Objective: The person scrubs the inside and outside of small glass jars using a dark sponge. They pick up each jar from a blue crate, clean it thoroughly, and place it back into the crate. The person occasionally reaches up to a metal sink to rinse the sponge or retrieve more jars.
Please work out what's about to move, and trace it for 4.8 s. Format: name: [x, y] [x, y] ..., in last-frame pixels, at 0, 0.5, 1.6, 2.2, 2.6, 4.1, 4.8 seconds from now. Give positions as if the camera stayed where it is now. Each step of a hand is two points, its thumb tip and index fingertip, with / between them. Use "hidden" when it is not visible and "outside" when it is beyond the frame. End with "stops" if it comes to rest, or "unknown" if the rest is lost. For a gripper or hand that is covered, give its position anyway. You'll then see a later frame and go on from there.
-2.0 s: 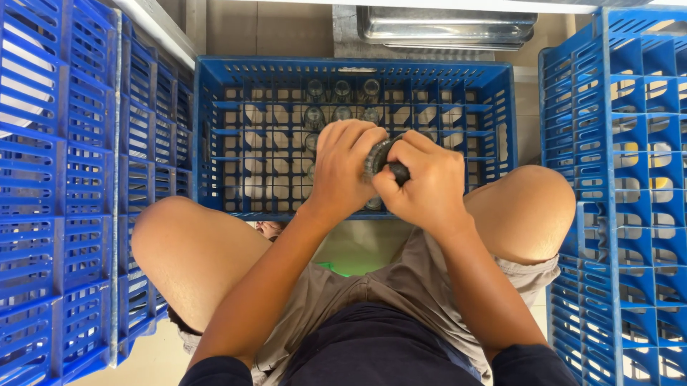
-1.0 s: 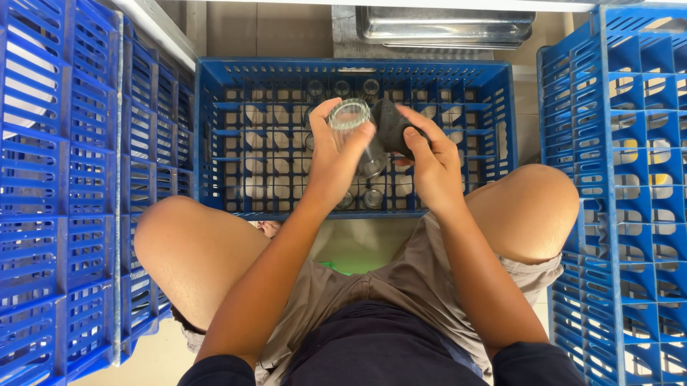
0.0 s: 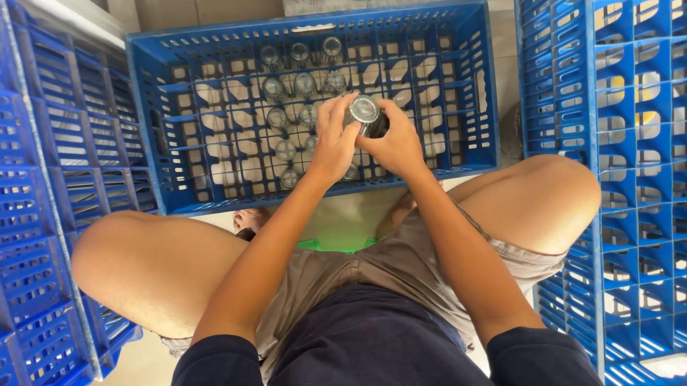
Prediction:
small clear glass jar: [363, 116] [372, 96] [362, 45] stops
dark scouring sponge: [378, 127] [384, 106] [368, 58] [370, 60] [360, 36] [303, 22] outside
left hand: [355, 124]/[356, 97] [365, 100]/[360, 76] [364, 56]/[353, 20] [364, 48]/[359, 42] [364, 34]/[358, 21] [305, 24]/outside outside
right hand: [345, 134]/[367, 108] [365, 103]/[384, 76] [357, 57]/[372, 30] [361, 45]/[371, 48] [367, 28]/[358, 25] outside outside

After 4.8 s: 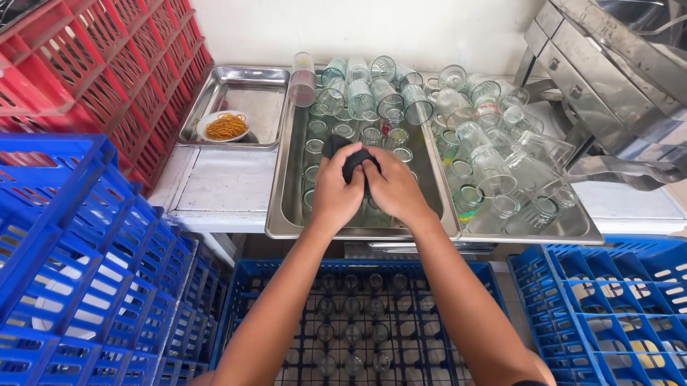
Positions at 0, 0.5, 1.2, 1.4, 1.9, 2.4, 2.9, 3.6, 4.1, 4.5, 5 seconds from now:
dark scouring sponge: [350, 160] [345, 128] [352, 137] [364, 169] [375, 277] [389, 362] [386, 376] [388, 367] [391, 357] [390, 363] [388, 357]
small clear glass jar: [360, 99] [357, 93] [356, 100] [364, 117] [383, 207] [394, 304] [372, 329] [365, 324] [367, 321] [389, 333] [373, 315]
left hand: [359, 168]/[361, 144] [354, 134]/[347, 113] [357, 130]/[351, 116] [354, 148]/[360, 140] [363, 249]/[380, 242] [368, 322]/[390, 316] [373, 318]/[387, 326] [351, 312]/[382, 327] [375, 321]/[382, 317] [400, 351]/[402, 348] [369, 324]/[389, 326]
right hand: [364, 158]/[360, 151] [352, 117]/[357, 91] [358, 120]/[366, 94] [365, 145]/[371, 111] [383, 259]/[393, 205] [391, 368]/[402, 313] [386, 380]/[376, 361] [385, 350]/[387, 345] [386, 372]/[388, 333] [383, 380]/[376, 333] outside/[380, 331]

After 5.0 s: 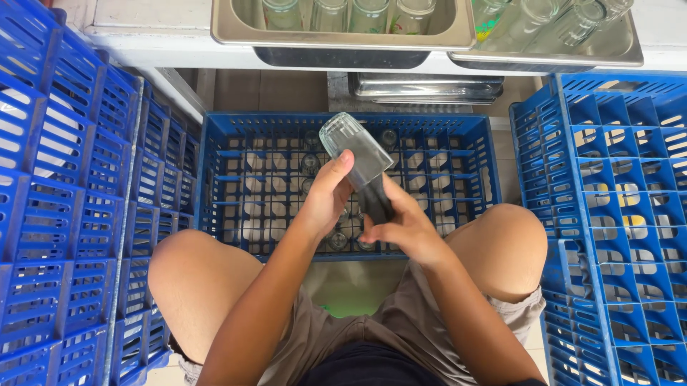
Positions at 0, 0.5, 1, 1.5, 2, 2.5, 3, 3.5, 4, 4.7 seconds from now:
dark scouring sponge: [371, 188] [375, 193] [380, 182] [358, 195] [359, 200] [363, 192] [370, 191] [366, 193] [378, 151] [391, 180]
small clear glass jar: [355, 148] [373, 164] [379, 157] [351, 167] [353, 163] [351, 161] [366, 169] [345, 160] [347, 165] [355, 174]
left hand: [350, 156]/[374, 162] [377, 176]/[390, 174] [368, 164]/[382, 141] [365, 169]/[362, 148] [360, 162]/[363, 146] [355, 165]/[359, 134] [372, 180]/[379, 146] [359, 164]/[347, 142] [375, 188]/[353, 146] [384, 196]/[365, 162]
right hand: [366, 233]/[363, 161] [370, 219]/[358, 159] [372, 223]/[376, 160] [351, 239]/[350, 167] [352, 220]/[344, 156] [374, 223]/[354, 164] [376, 229]/[356, 163] [357, 209]/[344, 185] [387, 180]/[376, 160] [381, 180]/[385, 171]

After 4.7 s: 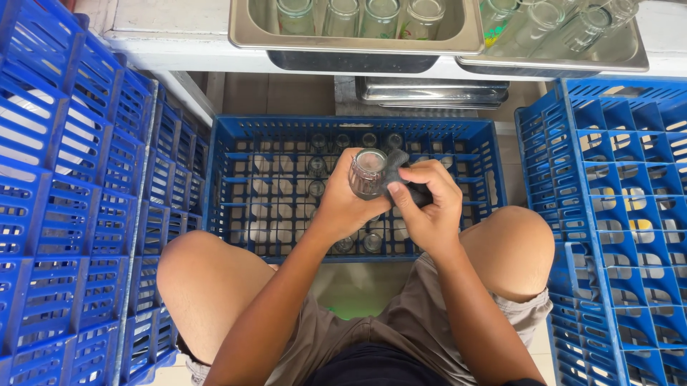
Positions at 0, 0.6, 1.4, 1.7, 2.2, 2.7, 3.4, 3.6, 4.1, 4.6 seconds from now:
dark scouring sponge: [404, 180] [406, 181] [391, 193] [387, 194] [390, 199] [390, 198] [389, 198] [391, 202] [398, 193] [394, 188]
small clear glass jar: [368, 174] [373, 178] [361, 175] [365, 179] [365, 180] [366, 181] [367, 185] [367, 184] [368, 182] [367, 190]
left hand: [396, 195]/[378, 162] [389, 185]/[379, 154] [369, 178]/[365, 154] [377, 186]/[373, 161] [377, 189]/[373, 163] [378, 188]/[374, 164] [383, 190]/[379, 170] [385, 187]/[380, 167] [391, 195]/[378, 159] [349, 163]/[369, 160]
right hand: [394, 180]/[398, 170] [402, 177]/[402, 175] [379, 186]/[378, 182] [377, 186]/[374, 183] [378, 191]/[373, 190] [382, 190]/[377, 189] [380, 189]/[375, 187] [383, 195]/[377, 193] [390, 186]/[385, 183] [384, 184]/[383, 177]

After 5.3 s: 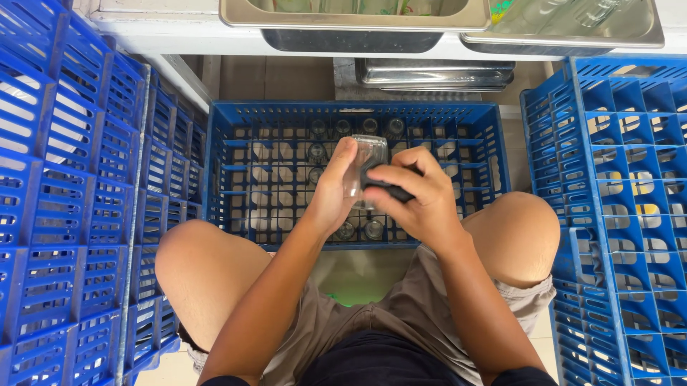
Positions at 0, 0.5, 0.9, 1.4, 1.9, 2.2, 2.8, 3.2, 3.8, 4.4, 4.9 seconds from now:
dark scouring sponge: [393, 184] [410, 156] [399, 175] [391, 199] [401, 173] [398, 186] [388, 195] [417, 166] [402, 180] [392, 201] [390, 199]
left hand: [352, 144]/[366, 153] [357, 146]/[388, 156] [348, 146]/[382, 155] [339, 143]/[372, 157] [347, 149]/[372, 150] [346, 145]/[370, 146] [342, 140]/[368, 149] [359, 146]/[389, 158] [351, 140]/[385, 158] [339, 137]/[381, 163] [343, 148]/[360, 145]
right hand: [368, 185]/[370, 172] [394, 155]/[400, 143] [380, 171]/[384, 162] [372, 201]/[369, 194] [387, 173]/[383, 163] [382, 187]/[378, 180] [368, 200]/[368, 191] [405, 157]/[408, 148] [383, 180]/[384, 169] [370, 205]/[371, 197] [367, 204]/[369, 200]

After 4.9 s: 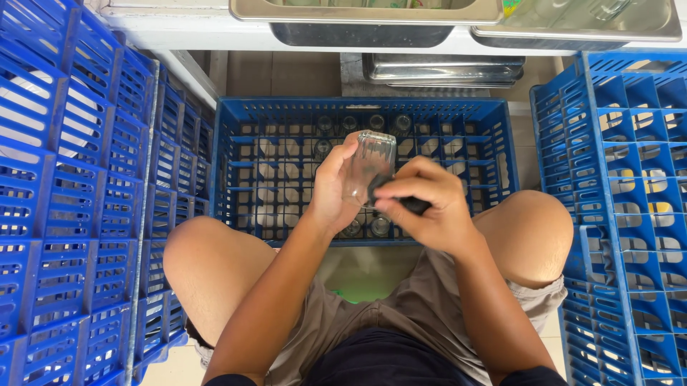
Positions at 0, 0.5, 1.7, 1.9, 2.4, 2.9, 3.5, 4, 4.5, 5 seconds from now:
dark scouring sponge: [399, 195] [412, 171] [425, 159] [408, 184] [429, 162] [420, 162] [421, 159] [398, 188] [391, 203] [384, 188]
small clear glass jar: [369, 167] [376, 172] [382, 176] [375, 171] [384, 176] [375, 169] [379, 172] [370, 167] [373, 166] [370, 156]
left hand: [351, 144]/[368, 141] [371, 147]/[382, 143] [374, 150]/[400, 154] [357, 136]/[394, 155] [369, 146]/[404, 155] [360, 141]/[387, 148] [367, 148]/[397, 150] [353, 137]/[385, 143] [359, 142]/[385, 149] [342, 136]/[374, 149]
right hand: [376, 200]/[378, 196] [392, 167]/[395, 160] [413, 153]/[415, 145] [387, 185]/[389, 177] [415, 160]/[416, 151] [406, 159]/[407, 149] [405, 154]/[403, 145] [377, 193]/[375, 186] [371, 205]/[366, 200] [373, 184]/[366, 175]

